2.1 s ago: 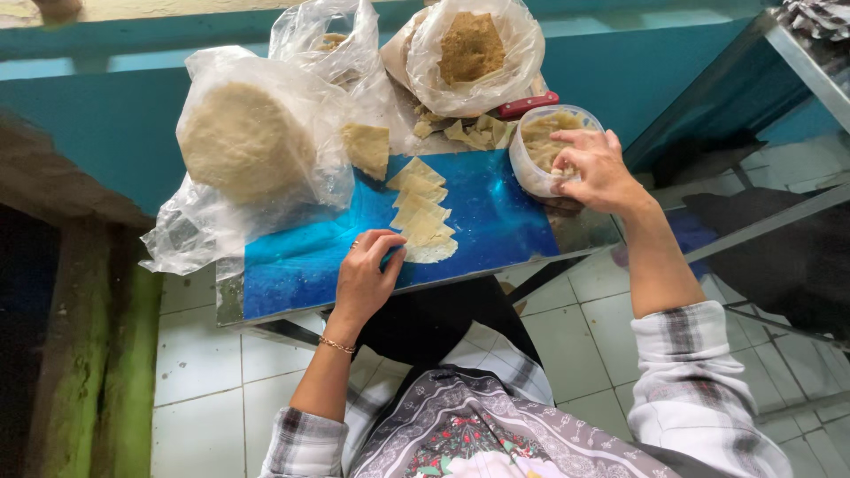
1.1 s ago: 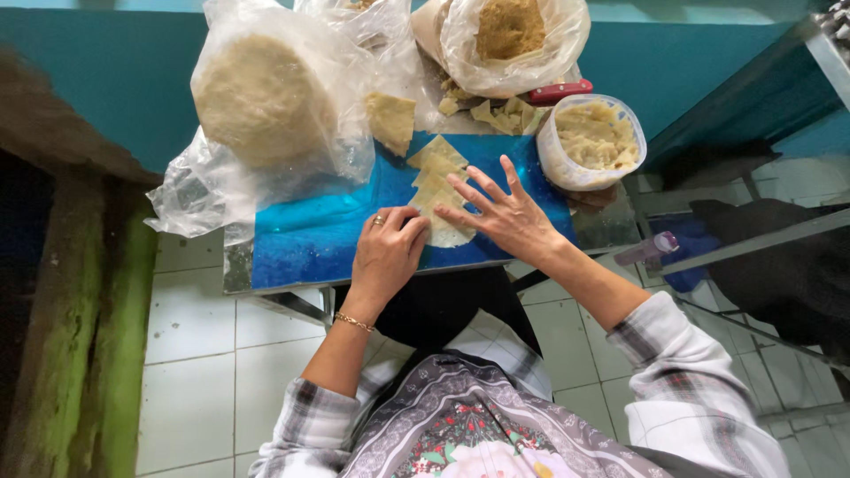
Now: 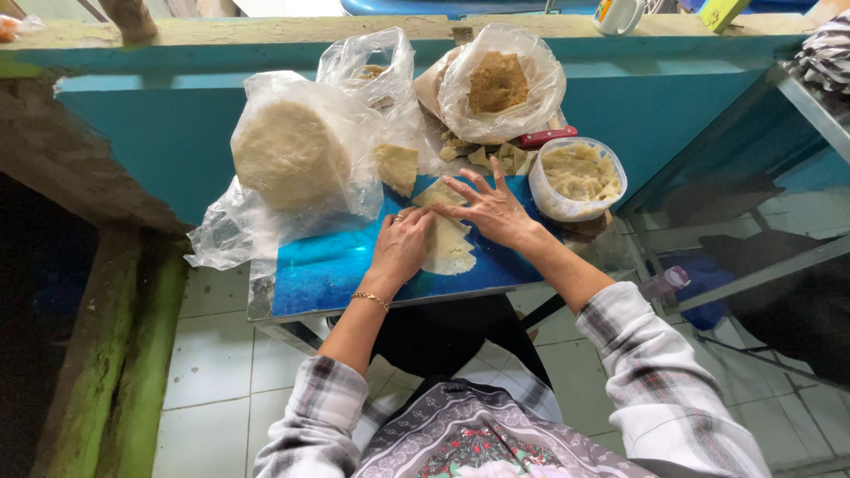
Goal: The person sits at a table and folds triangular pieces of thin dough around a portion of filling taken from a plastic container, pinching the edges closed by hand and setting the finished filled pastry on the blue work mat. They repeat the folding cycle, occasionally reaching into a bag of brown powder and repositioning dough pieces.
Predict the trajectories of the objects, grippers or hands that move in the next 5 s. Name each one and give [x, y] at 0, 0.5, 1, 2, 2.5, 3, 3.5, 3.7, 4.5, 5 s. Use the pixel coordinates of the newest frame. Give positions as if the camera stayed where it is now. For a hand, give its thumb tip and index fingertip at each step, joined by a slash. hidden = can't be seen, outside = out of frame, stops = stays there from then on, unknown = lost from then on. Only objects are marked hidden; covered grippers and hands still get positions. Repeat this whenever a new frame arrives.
small white plastic spoon: hidden hidden hidden hidden hidden hidden hidden hidden [487, 101] [512, 95]
left hand: [421, 235]/[431, 218] [422, 233]/[430, 213] [419, 232]/[428, 211] [421, 225]/[428, 209] [421, 226]/[427, 208] [425, 222]/[424, 206] [416, 226]/[424, 206] [415, 226]/[422, 206] [416, 220]/[419, 206] [421, 233]/[425, 222]
right hand: [473, 208]/[434, 207] [470, 193]/[440, 194] [460, 190]/[441, 183] [458, 208]/[435, 193] [468, 200]/[442, 193] [465, 233]/[441, 223] [483, 161]/[471, 152] [500, 83]/[501, 75] [506, 85]/[503, 91] [541, 88]/[534, 96]

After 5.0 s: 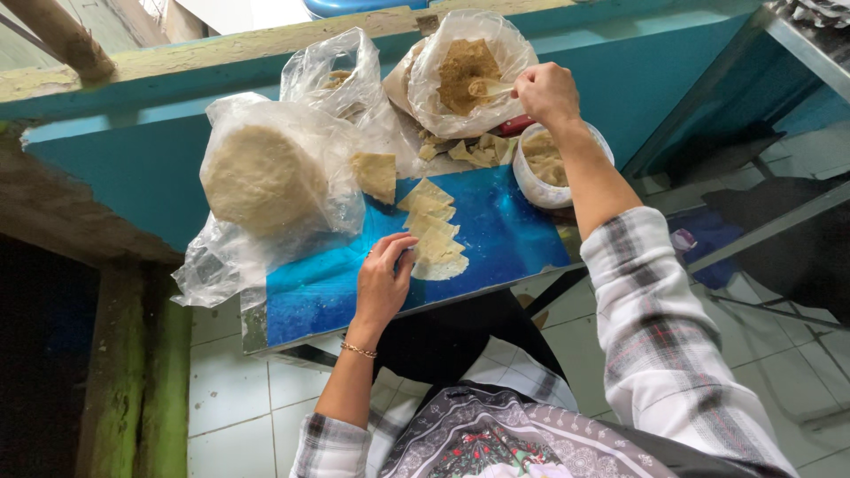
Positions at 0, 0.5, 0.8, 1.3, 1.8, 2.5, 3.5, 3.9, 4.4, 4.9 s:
small white plastic spoon: [489, 89] [453, 250] [455, 253] [463, 248] [471, 74] [470, 95] stops
left hand: [411, 253]/[413, 241] [419, 271]/[425, 253] [436, 274]/[445, 256] [431, 276]/[439, 259] [435, 273]/[432, 261] [412, 272]/[401, 268] [432, 274]/[430, 269] [418, 252]/[417, 254] [415, 260]/[415, 255] [446, 276]/[439, 279]
right hand: [519, 79]/[513, 88] [481, 237]/[478, 238] [482, 246]/[480, 243] [491, 238]/[490, 236] [506, 76]/[500, 85] [456, 262]/[466, 256] [443, 280]/[438, 260] [440, 261]/[436, 256] [453, 285]/[453, 281] [456, 283]/[452, 277]

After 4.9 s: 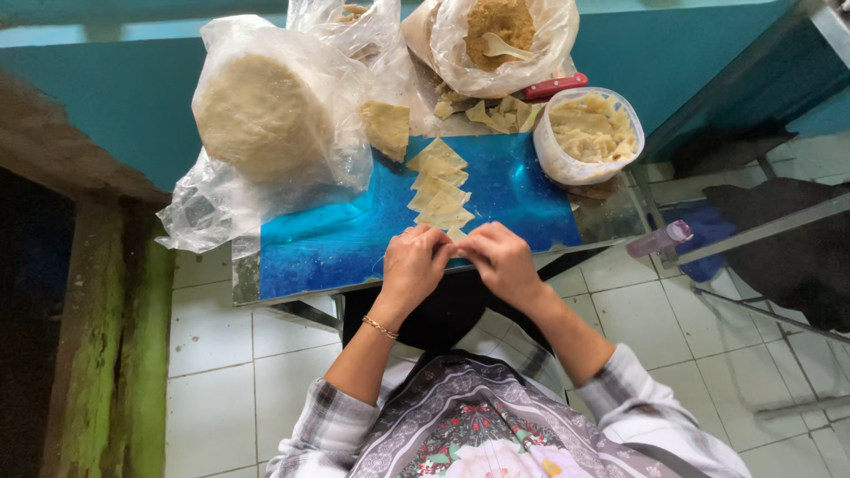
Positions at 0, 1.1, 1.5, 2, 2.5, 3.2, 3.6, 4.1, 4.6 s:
right hand: [463, 253]/[460, 246] [465, 260]/[466, 248] [461, 257]/[465, 254] [456, 261]/[459, 253] [457, 257]/[462, 253] [454, 254]/[458, 248] [457, 261]/[459, 245] [458, 251]/[455, 245] [577, 179]/[583, 166]

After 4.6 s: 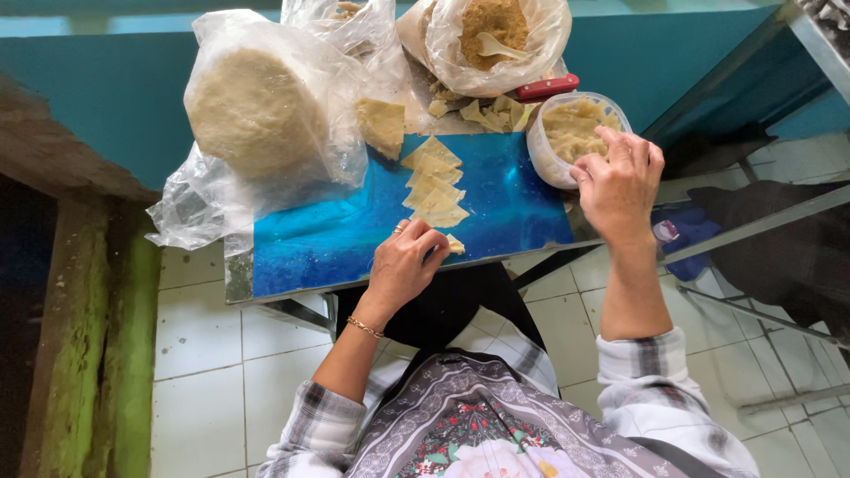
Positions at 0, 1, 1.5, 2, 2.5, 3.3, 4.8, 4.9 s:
left hand: [447, 247]/[441, 249] [447, 249]/[441, 248] [447, 248]/[443, 249] [445, 242]/[440, 246] [448, 249]/[443, 246] [445, 238]/[441, 238] [404, 213]/[402, 204] [398, 211]/[398, 203]
right hand: [572, 175]/[578, 162] [476, 252]/[452, 240] [459, 258]/[457, 248] [459, 249]/[459, 243] [454, 245]/[459, 240] [455, 236]/[459, 233] outside outside

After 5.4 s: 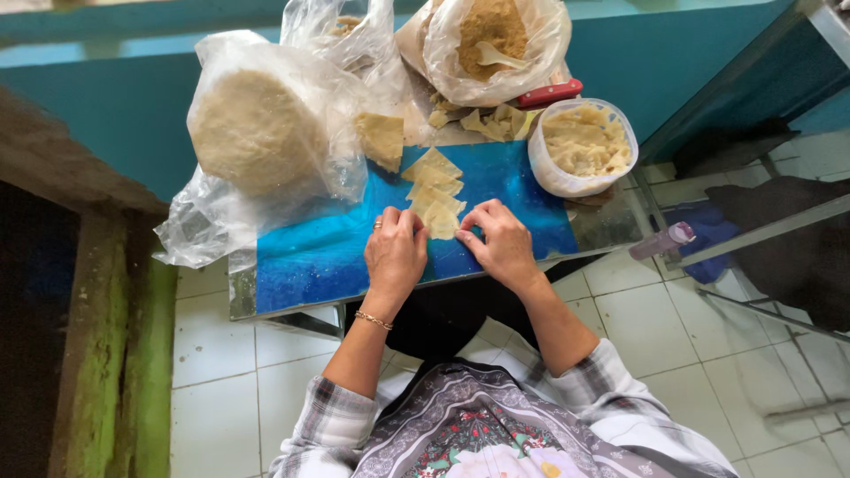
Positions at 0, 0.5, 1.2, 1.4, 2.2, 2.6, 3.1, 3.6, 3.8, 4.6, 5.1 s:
small white plastic spoon: [497, 56] [497, 56] [497, 56] [497, 56] [497, 56] [487, 52] [486, 59] [491, 56] [475, 151] [449, 246] [471, 191]
triangular thin dough piece: [442, 223] [450, 242] [440, 249] stops
left hand: [424, 231]/[416, 230] [436, 253]/[433, 249] [426, 265]/[423, 262] [425, 262]/[422, 262] [421, 265]/[419, 263] [416, 260]/[416, 257] [413, 259]/[411, 255] [415, 261]/[415, 253] [412, 259]/[410, 251] [425, 267]/[432, 252] [437, 258]/[432, 256]
right hand: [458, 232]/[467, 226] [474, 239]/[477, 228] [566, 183]/[569, 173] [557, 193]/[553, 173] [471, 225]/[452, 215] [495, 54]/[502, 39] [492, 45]/[497, 49] [512, 47]/[512, 55] [494, 145]/[496, 144] [480, 249]/[466, 234] [496, 184]/[487, 177]

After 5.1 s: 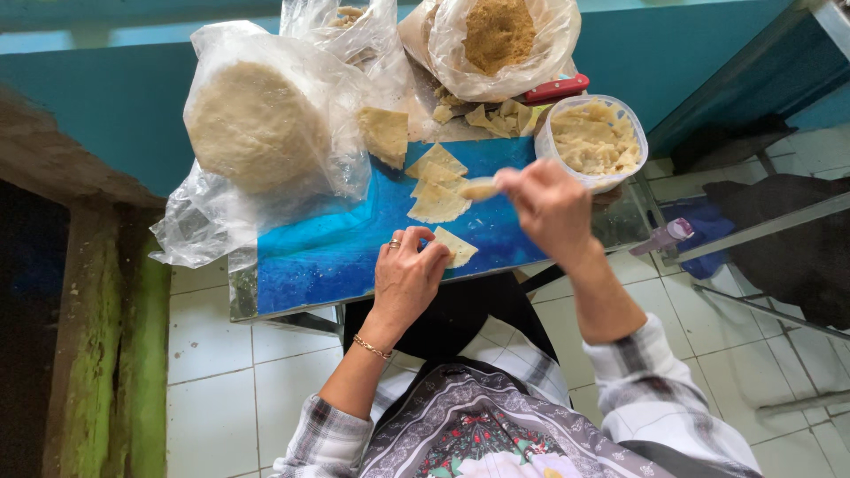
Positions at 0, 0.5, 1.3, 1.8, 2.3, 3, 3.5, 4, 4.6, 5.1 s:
small white plastic spoon: [483, 189] [502, 21] [515, 53] stops
triangular thin dough piece: [453, 248] [453, 248] [449, 251] [442, 247] [443, 246] [443, 250] [444, 252] [447, 254] [441, 245] [429, 214]
left hand: [446, 257]/[442, 255] [418, 261]/[411, 250] [434, 263]/[425, 258] [442, 272]/[437, 268] [434, 262]/[436, 259] [439, 271]/[436, 265] [438, 260]/[432, 261] [437, 261]/[435, 261] [433, 249]/[433, 248] [413, 221]/[418, 231]
right hand: [510, 182]/[501, 175] [515, 29]/[508, 8] [464, 252]/[475, 242] [452, 273]/[451, 254] [452, 264]/[450, 257] [449, 261]/[451, 257] [448, 267]/[450, 259] [450, 262]/[456, 255] [456, 260]/[448, 243] [433, 210]/[434, 203]

